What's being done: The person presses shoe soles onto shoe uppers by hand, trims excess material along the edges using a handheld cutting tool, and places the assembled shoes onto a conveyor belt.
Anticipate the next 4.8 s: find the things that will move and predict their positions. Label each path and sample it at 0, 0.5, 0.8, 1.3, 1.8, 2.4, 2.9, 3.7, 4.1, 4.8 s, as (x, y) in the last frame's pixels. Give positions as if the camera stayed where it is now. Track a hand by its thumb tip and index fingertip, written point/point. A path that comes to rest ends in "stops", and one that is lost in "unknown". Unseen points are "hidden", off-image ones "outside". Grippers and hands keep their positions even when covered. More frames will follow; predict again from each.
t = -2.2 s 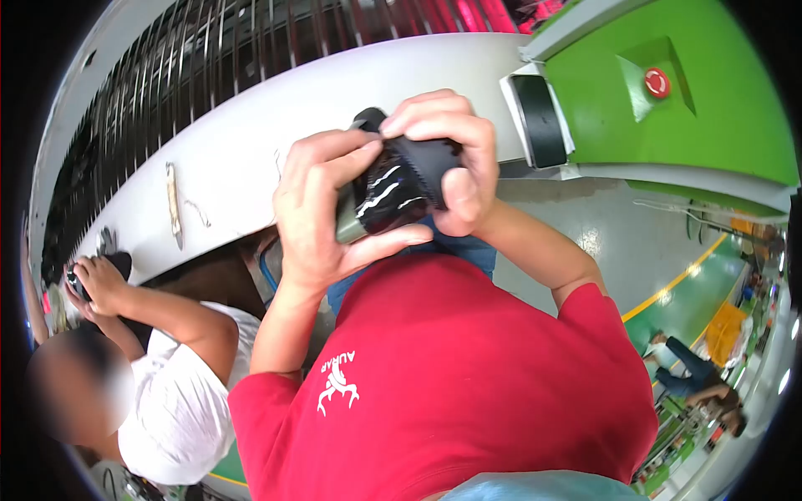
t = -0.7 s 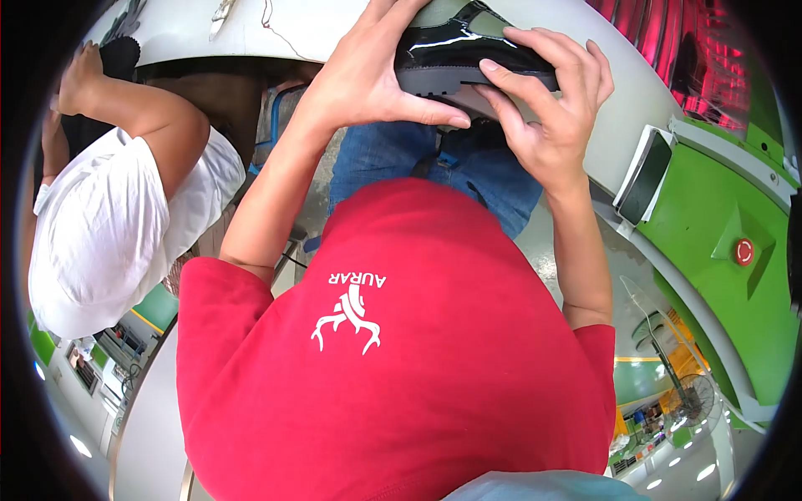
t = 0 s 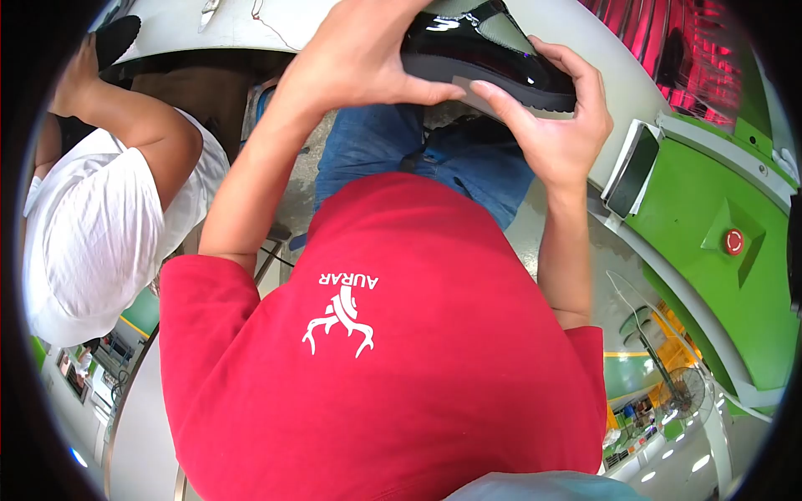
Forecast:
black and green buckled shoe: (482, 56) (526, 71) (531, 71) (544, 18) (540, 41) (543, 33) (540, 40) (548, 61) (554, 54) (557, 55)
left hand: (458, 85)/outside (505, 88)/(530, 36) (493, 93)/(533, 35) (550, 68)/outside (521, 56)/outside (526, 43)/outside (522, 44)/(539, 8) (504, 66)/(528, 22) (515, 56)/(537, 19) (520, 55)/(536, 16)
right hand: (485, 86)/(541, 46) (507, 95)/(546, 52) (505, 98)/(558, 53) (535, 97)/(633, 40) (537, 81)/(612, 31) (533, 60)/(562, 45) (534, 69)/(594, 44) (530, 104)/(607, 43) (534, 90)/(613, 42) (533, 98)/(617, 50)

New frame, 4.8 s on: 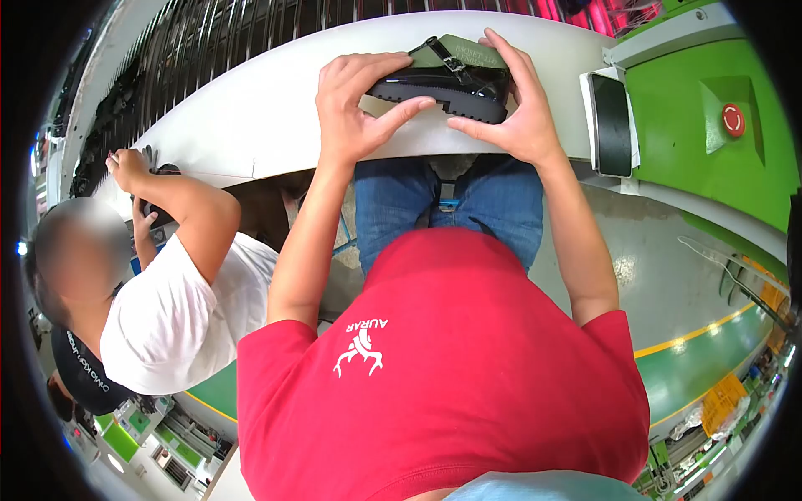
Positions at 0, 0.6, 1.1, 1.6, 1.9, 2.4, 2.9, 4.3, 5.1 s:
black and green buckled shoe: (445, 78) (437, 84) (435, 89) (436, 91) (417, 92) (410, 41) (394, 104) (407, 100) (451, 118)
left hand: (421, 98)/(406, 62) (399, 99)/(391, 77) (388, 102)/(380, 84) (390, 104)/(379, 82) (361, 93)/(342, 68) (400, 126)/(323, 56) (438, 150)/(462, 46) (414, 159)/(314, 21) (445, 153)/(480, 65)
right hand: (454, 123)/(488, 33) (454, 122)/(486, 36) (474, 91)/(493, 38) (480, 77)/(481, 39) (466, 61)/(462, 41) (473, 3)/outside (439, 62)/(437, 38) (452, 75)/(451, 62) (480, 68)/(471, 63)

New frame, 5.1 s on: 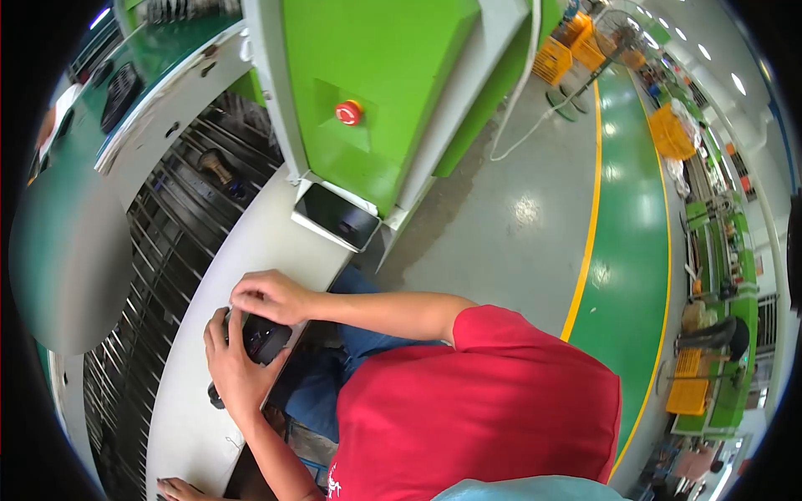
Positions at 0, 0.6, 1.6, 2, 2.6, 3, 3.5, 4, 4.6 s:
black and green buckled shoe: (259, 341) (261, 334) (246, 337) (246, 333) (244, 329) (246, 355) (250, 383) (250, 490) (222, 368)
knife with tape-wrapped handle: (194, 455) (194, 455) (194, 455) (194, 455) (194, 455) (194, 455) (194, 455) (197, 450) (225, 253)
left hand: (280, 357)/(236, 305) (277, 355)/(234, 304) (278, 342)/(228, 298) (275, 343)/(227, 297) (271, 336)/(226, 294) (281, 348)/(229, 313) (277, 365)/(234, 341) (285, 487)/(210, 484) (242, 372)/(192, 343)
right hand: (239, 304)/(237, 301) (238, 304)/(241, 303) (119, 125)/(132, 114) (125, 124)/(134, 116) (131, 122)/(140, 116) (133, 111)/(142, 91) (142, 362)/(131, 363) (200, 461)/(186, 453) (219, 249)/(207, 243)

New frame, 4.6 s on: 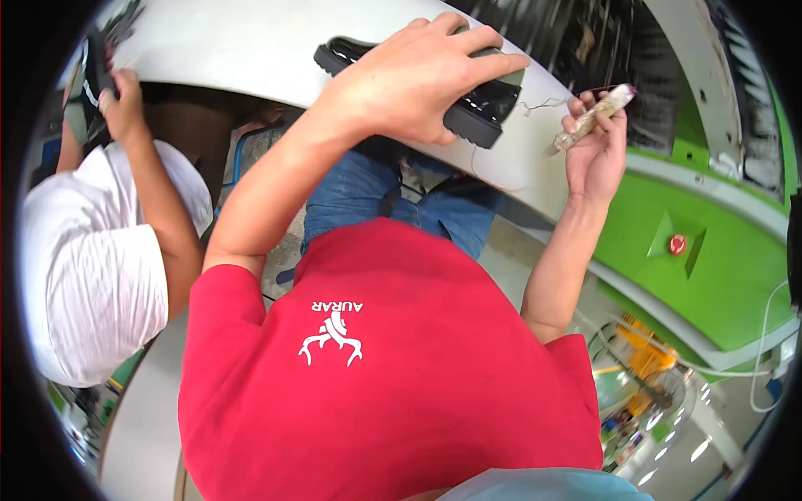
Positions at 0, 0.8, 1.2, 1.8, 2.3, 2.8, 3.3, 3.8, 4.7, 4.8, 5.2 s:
black and green buckled shoe: (464, 94) (472, 136) (471, 135) (472, 139) (469, 130) (441, 101) (263, 142) (296, 136) (465, 160) (465, 153) (455, 121)
knife with tape-wrapped handle: (594, 116) (555, 121) (515, 121) (555, 124) (564, 114) (557, 96) (395, 26) (428, 12) stops
left hand: (450, 120)/(515, 60) (479, 160)/(514, 80) (472, 160)/(486, 90) (480, 162)/(504, 86) (478, 149)/(500, 88) (458, 142)/(489, 36) (311, 163)/(209, 104) (385, 185)/(273, 78) (471, 215)/(516, 103) (472, 202)/(515, 94) (461, 177)/(505, 60)
right hand: (603, 114)/(602, 92) (605, 110)/(577, 101) (585, 75)/(562, 84) (603, 106)/(577, 104) (603, 104)/(566, 101) (590, 80)/(554, 69) (409, 12)/(406, 25) (401, 57)/(399, 60) (443, 239)/(495, 81) (447, 226)/(495, 75) (444, 180)/(474, 29)

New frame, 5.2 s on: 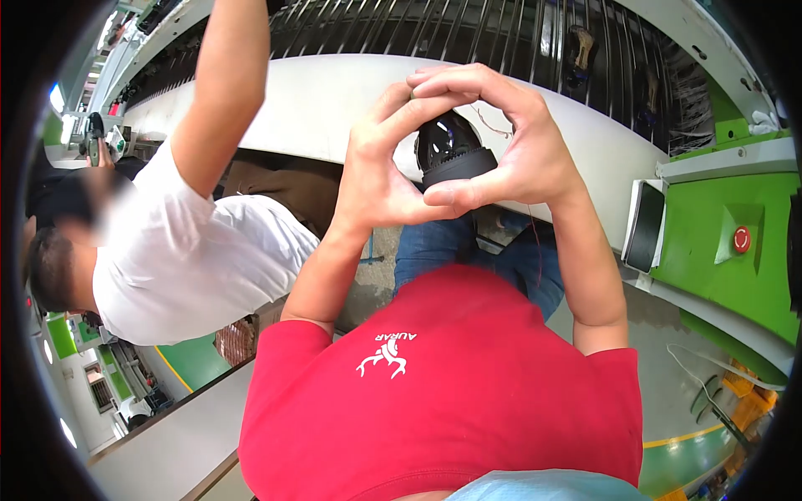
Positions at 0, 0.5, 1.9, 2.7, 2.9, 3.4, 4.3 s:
black and green buckled shoe: (451, 153) (440, 131) outside stops
black rubber sole: hidden hidden hidden hidden hidden outside (560, 154)
left hand: (464, 192)/(464, 102) (465, 166)/(434, 77) unknown
right hand: (444, 192)/(425, 91) (548, 133)/(549, 115) (548, 148)/(549, 144) (551, 149)/(551, 145) (549, 149)/(548, 148) (513, 157)/(521, 144) (579, 175)/(586, 146)

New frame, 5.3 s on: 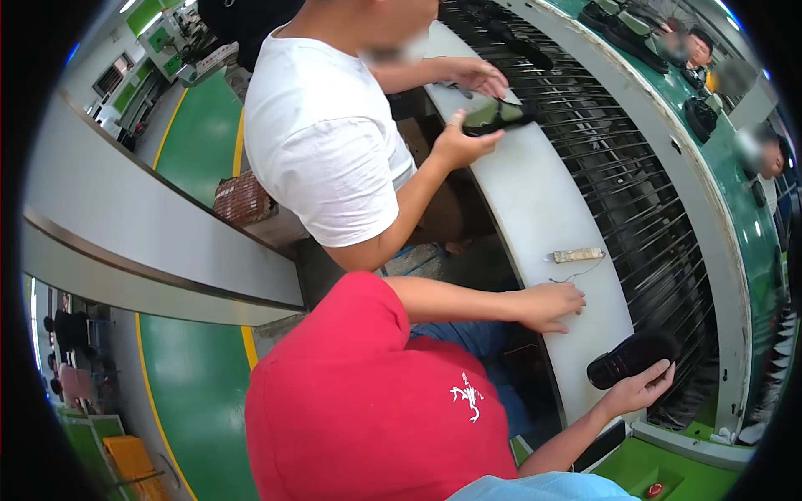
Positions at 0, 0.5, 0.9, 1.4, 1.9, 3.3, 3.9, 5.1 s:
black rubber sole: (632, 358) (632, 363) (626, 375) (588, 359) (586, 357) (586, 357) (587, 351) (634, 319)
black and green shoe upper on a last: hidden hidden hidden hidden hidden (642, 372) (625, 385) (636, 364)
left hand: (565, 336)/(583, 312) (661, 358)/(670, 334) (668, 366)/(674, 347) (621, 321)/(614, 319) (615, 328)/(608, 321) (615, 330)/(608, 322) (613, 326)/(605, 318) (661, 307)/(649, 295)
right hand: (664, 364)/(670, 361) (671, 372)/(677, 365) (679, 383)/(679, 374) (672, 323)/(688, 335) (660, 330)/(680, 330) (658, 380)/(651, 350) (644, 376)/(634, 355) (619, 374)/(633, 364)

